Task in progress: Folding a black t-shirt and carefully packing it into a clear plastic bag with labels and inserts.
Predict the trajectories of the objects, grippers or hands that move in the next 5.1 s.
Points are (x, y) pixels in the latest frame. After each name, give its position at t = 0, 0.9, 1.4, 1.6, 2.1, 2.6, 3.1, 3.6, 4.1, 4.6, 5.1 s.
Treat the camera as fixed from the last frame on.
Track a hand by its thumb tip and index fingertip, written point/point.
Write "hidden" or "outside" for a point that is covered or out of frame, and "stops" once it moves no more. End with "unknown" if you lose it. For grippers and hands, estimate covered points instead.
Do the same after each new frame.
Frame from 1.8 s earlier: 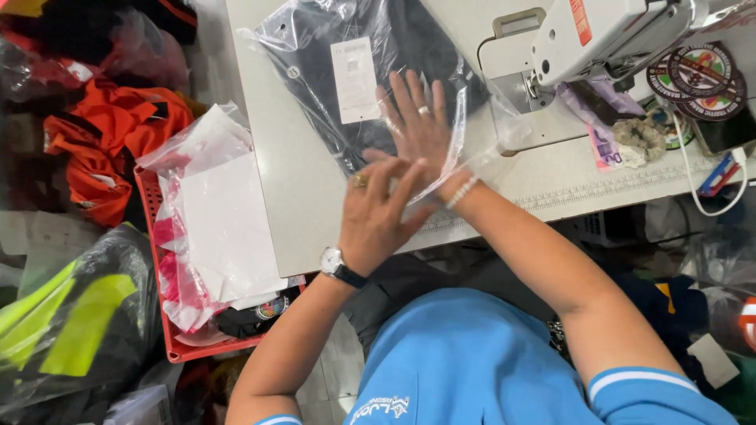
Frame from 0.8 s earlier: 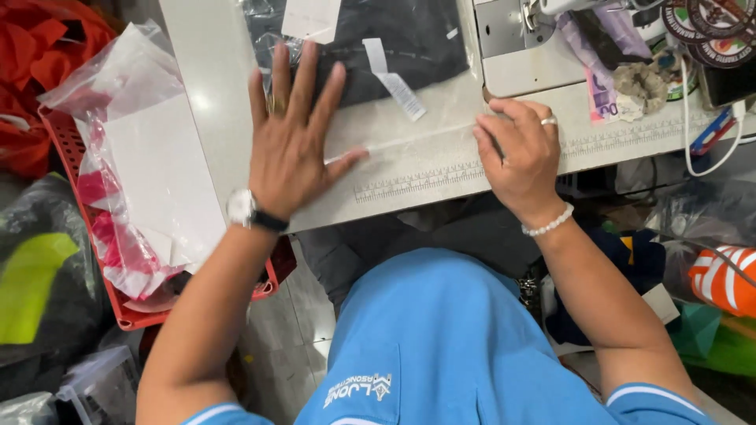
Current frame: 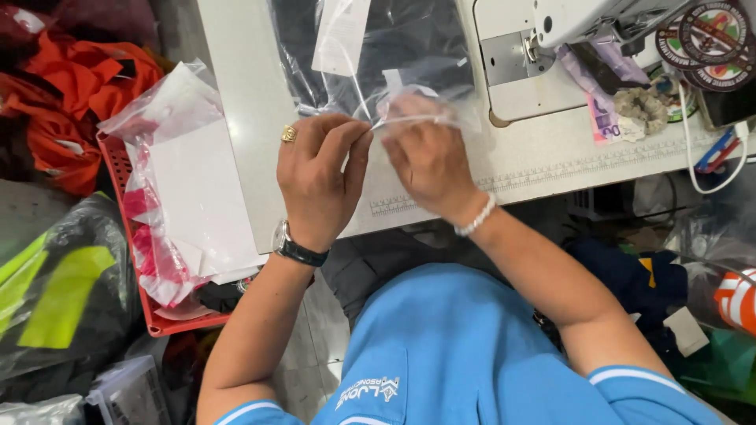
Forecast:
clear plastic bag with folded black t-shirt: (372, 50) (372, 43) (376, 48) (367, 50) (366, 26) (373, 33) (360, 33) (358, 40) (374, 70) (369, 83) (373, 68)
left hand: (365, 130)/(367, 127) (355, 99)/(359, 101) (379, 156)/(375, 145) (406, 171)/(405, 138) (401, 111)/(385, 63) (417, 131)/(389, 84) (412, 138)/(387, 97) (409, 143)/(394, 105) (423, 150)/(396, 105) (420, 212)/(389, 148) (415, 229)/(393, 176)
right hand: (385, 139)/(382, 111) (435, 113)/(450, 97) (395, 90)/(398, 48) (390, 70)/(393, 39) (386, 49)/(390, 19) (387, 75)/(380, 62) (389, 48)/(379, 38) (380, 52)/(376, 58) (377, 52)/(382, 47) (408, 153)/(414, 109) (388, 161)/(396, 109)

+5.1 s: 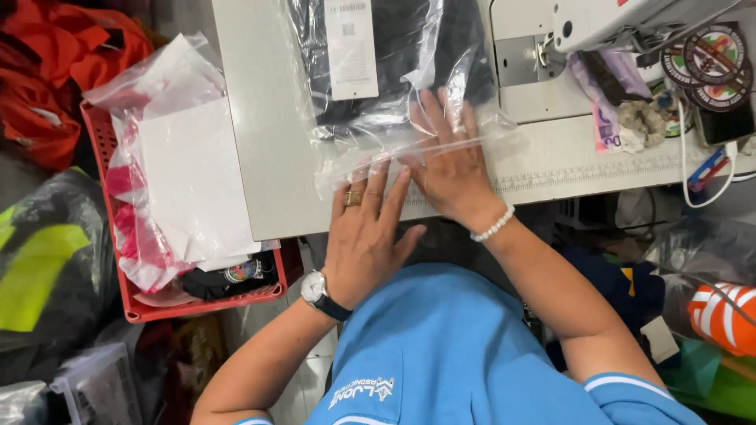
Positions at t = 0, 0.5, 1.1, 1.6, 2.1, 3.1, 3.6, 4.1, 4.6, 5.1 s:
clear plastic bag with folded black t-shirt: (392, 59) (389, 24) (404, 26) (389, 24) (393, 27) (390, 20) (393, 25) (402, 80) (402, 86) (396, 93)
left hand: (420, 225)/(405, 170) (432, 125)/(408, 78) (451, 110)/(433, 70) (469, 116)/(441, 83) (481, 117)/(431, 62) (427, 218)/(416, 175) (333, 191)/(343, 178) (440, 227)/(417, 156) (493, 235)/(477, 155) (470, 188)/(473, 155)
right hand: (397, 155)/(411, 103) (392, 102)/(397, 71) (401, 63)/(403, 63) (430, 66)/(442, 6) (426, 71)/(438, 19) (411, 133)/(411, 90) (482, 175)/(491, 151) (493, 173)/(503, 149) (492, 175)/(499, 152) (492, 169)/(494, 152)

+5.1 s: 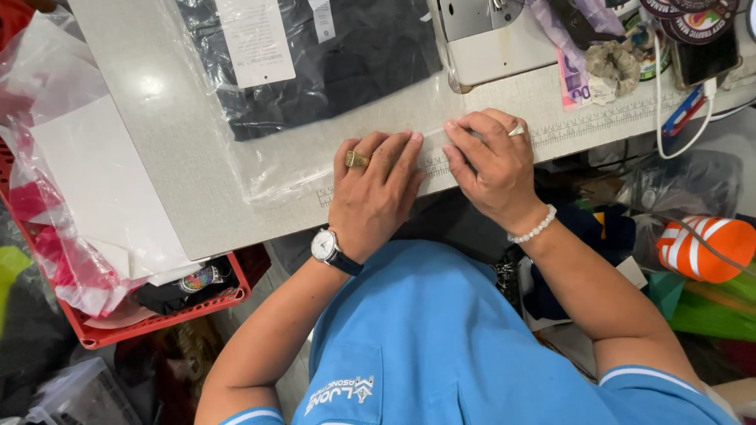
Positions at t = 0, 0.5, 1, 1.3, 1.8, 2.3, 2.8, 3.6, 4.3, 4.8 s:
left hand: (423, 171)/(421, 134) (437, 175)/(428, 137) (427, 203)/(425, 152) (427, 209)/(424, 153) (425, 216)/(416, 155) (410, 221)/(387, 160) (395, 216)/(366, 159) (367, 222)/(337, 174) (344, 220)/(320, 177) (335, 225)/(307, 182)
right hand: (445, 146)/(446, 126) (438, 161)/(438, 130) (432, 162)/(428, 132) (428, 163)/(419, 137) (424, 164)/(412, 140) (418, 172)/(396, 146) (405, 175)/(382, 151) (378, 194)/(366, 162) (354, 194)/(339, 170) (333, 200)/(314, 177)

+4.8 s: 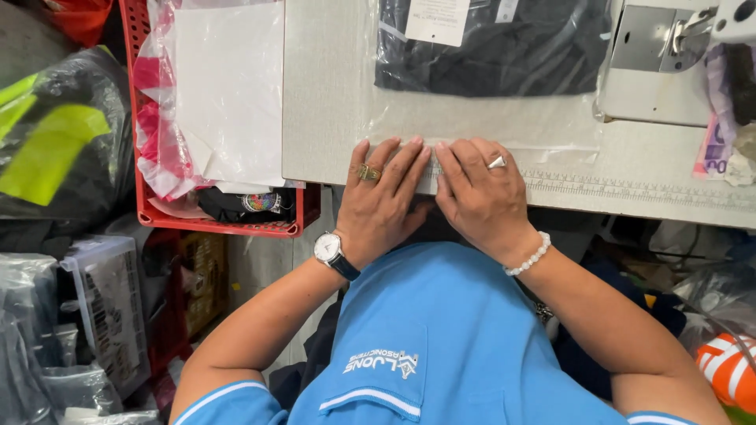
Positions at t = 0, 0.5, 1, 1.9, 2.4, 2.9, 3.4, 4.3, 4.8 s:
clear plastic bag with folded black t-shirt: (494, 50) (489, 49) (488, 39) (489, 33) (490, 39) (489, 29) (473, 30) (190, 127) hidden
left hand: (424, 200)/(429, 148) (420, 205)/(413, 147) (408, 195)/(402, 142) (392, 184)/(370, 132) (395, 195)/(377, 136) (404, 215)/(380, 135) (398, 195)/(357, 139) (178, 181)/(172, 146) unknown
right hand: (442, 174)/(437, 146) (438, 171)/(427, 147) (425, 167)/(413, 142) (401, 171)/(393, 135) (395, 173)/(391, 137) (392, 173)/(385, 137) (392, 226)/(394, 185) (398, 125)/(404, 92) (414, 114)/(414, 87)

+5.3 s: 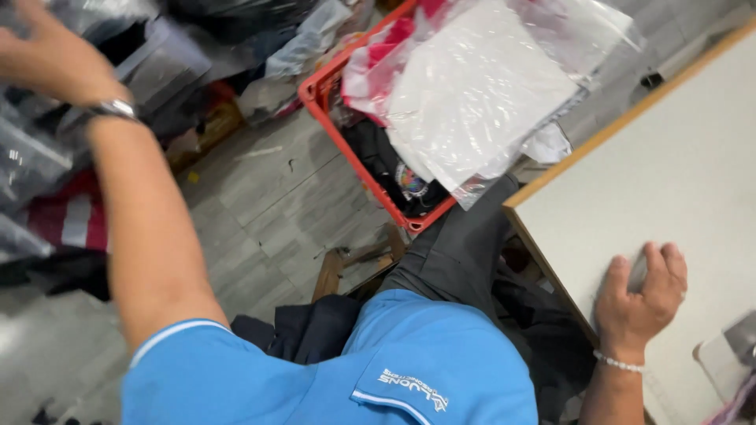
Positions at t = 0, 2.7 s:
left hand: outside/(3, 13) (735, 274)/outside

